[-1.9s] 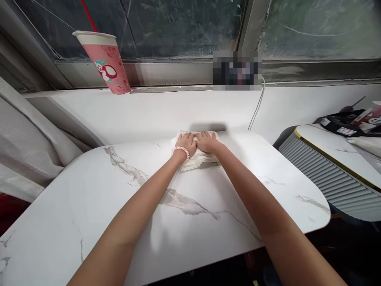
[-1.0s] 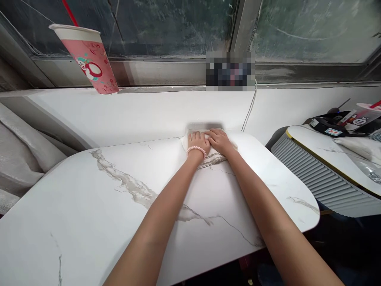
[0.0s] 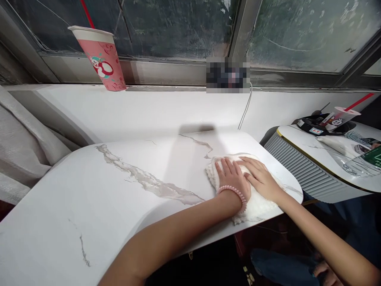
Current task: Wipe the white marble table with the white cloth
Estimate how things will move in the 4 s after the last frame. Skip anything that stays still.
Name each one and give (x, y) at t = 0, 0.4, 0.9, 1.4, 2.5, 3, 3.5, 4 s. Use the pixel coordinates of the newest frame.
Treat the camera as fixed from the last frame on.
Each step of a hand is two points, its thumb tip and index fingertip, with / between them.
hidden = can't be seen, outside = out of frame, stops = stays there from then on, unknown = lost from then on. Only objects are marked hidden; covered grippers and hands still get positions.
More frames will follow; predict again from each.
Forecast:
white cloth: (245, 189) (246, 175) (223, 145) (220, 141) (245, 192) (224, 195) (206, 158) (200, 144)
left hand: (245, 178)/(235, 162) (250, 167)/(240, 154) (223, 136)/(219, 132) (220, 133)/(216, 129) (247, 188)/(236, 168) (225, 187)/(217, 168) (205, 150)/(203, 142) (199, 136)/(198, 131)
right hand: (245, 172)/(235, 163) (250, 162)/(240, 154) (225, 135)/(219, 132) (222, 132)/(217, 128) (244, 178)/(237, 168) (222, 179)/(217, 170) (206, 146)/(202, 144) (199, 133)/(197, 132)

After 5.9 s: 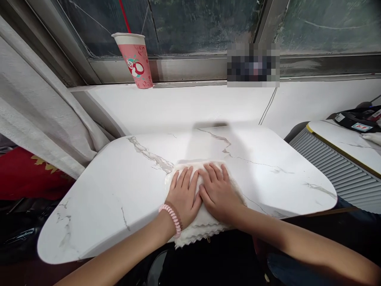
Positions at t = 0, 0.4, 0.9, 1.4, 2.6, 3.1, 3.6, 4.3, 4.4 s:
white cloth: (201, 203) (177, 200) (172, 161) (175, 143) (151, 162) (142, 211) (120, 215) (120, 169) (122, 162)
left hand: (199, 190)/(198, 173) (174, 190)/(179, 170) (169, 154)/(170, 144) (172, 136)/(173, 130) (148, 157)/(153, 147) (138, 199)/(147, 178) (117, 203)/(128, 180) (117, 163)/(126, 151) (121, 155)/(129, 146)
right hand: (201, 186)/(198, 172) (177, 190)/(177, 169) (177, 153)/(170, 144) (179, 135)/(175, 131) (154, 158)/(155, 147) (143, 209)/(145, 184) (119, 212)/(126, 186) (119, 168)/(125, 154) (123, 160)/(128, 148)

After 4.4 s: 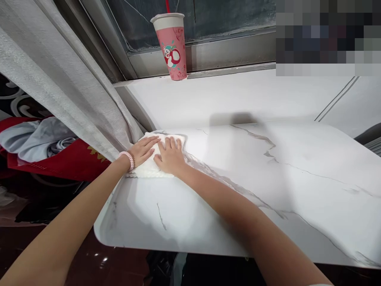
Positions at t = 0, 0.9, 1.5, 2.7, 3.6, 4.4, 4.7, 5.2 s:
white cloth: (155, 156) (163, 140) (150, 172) (184, 190) (189, 139) (217, 160) (229, 205) (260, 202)
left hand: (154, 149)/(161, 140) (161, 134)/(165, 127) (149, 165)/(155, 152) (181, 179)/(184, 164) (187, 131)/(189, 125) (216, 153)/(214, 143) (227, 190)/(222, 172) (259, 192)/(251, 171)
right hand: (156, 155)/(160, 142) (164, 137)/(165, 129) (154, 171)/(156, 156) (188, 189)/(185, 170) (191, 130)/(189, 126) (221, 154)/(217, 143) (232, 195)/(225, 173) (265, 194)/(253, 174)

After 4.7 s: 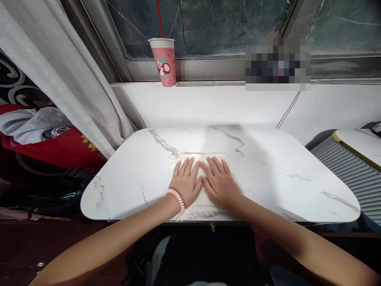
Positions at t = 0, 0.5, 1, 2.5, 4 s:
white cloth: (201, 187) (225, 184) (219, 150) (247, 170) (257, 144)
left hand: (201, 175)/(199, 162) (225, 176)/(221, 162) (220, 143)/(219, 136) (249, 161)/(242, 149) (260, 135)/(254, 129)
right hand: (204, 177)/(201, 162) (228, 176)/(222, 163) (223, 142)/(219, 136) (250, 161)/(243, 150) (261, 133)/(255, 129)

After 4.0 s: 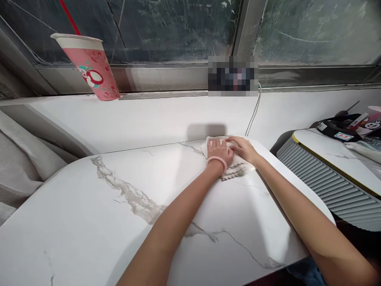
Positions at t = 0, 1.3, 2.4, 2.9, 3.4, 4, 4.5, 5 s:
white cloth: (229, 158) (253, 204) (197, 165) (195, 154) (182, 155) (180, 225) (136, 238) (149, 175)
left hand: (231, 148)/(224, 142) (256, 192)/(242, 173) (197, 157)/(195, 148) (193, 144)/(193, 140) (180, 148)/(180, 142) (180, 207)/(179, 186) (135, 222)/(142, 198) (147, 166)/(152, 156)
right hand: (231, 146)/(225, 142) (255, 187)/(242, 175) (199, 154)/(194, 150) (196, 143)/(192, 140) (184, 146)/(181, 141) (183, 205)/(179, 187) (140, 222)/(142, 196) (151, 164)/(150, 156)

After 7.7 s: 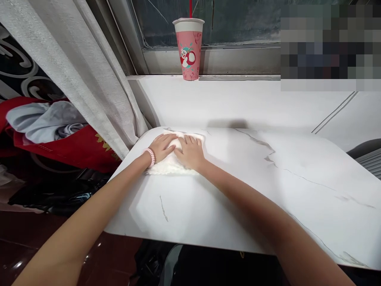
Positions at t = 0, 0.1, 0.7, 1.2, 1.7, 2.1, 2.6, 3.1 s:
white cloth: (174, 154) (178, 149) (175, 138) (162, 140) (148, 173) (144, 205) (195, 214) (188, 152)
left hand: (175, 146)/(179, 139) (178, 140)/(181, 134) (176, 129)/(179, 125) (161, 133)/(164, 128) (148, 164)/(155, 153) (144, 191)/(152, 173) (192, 197)/(198, 177) (187, 143)/(189, 137)
right hand: (176, 148)/(178, 139) (179, 142)/(181, 136) (178, 131)/(180, 125) (162, 135)/(166, 128) (148, 169)/(155, 153) (145, 201)/(152, 176) (198, 208)/(195, 181) (189, 147)/(189, 137)

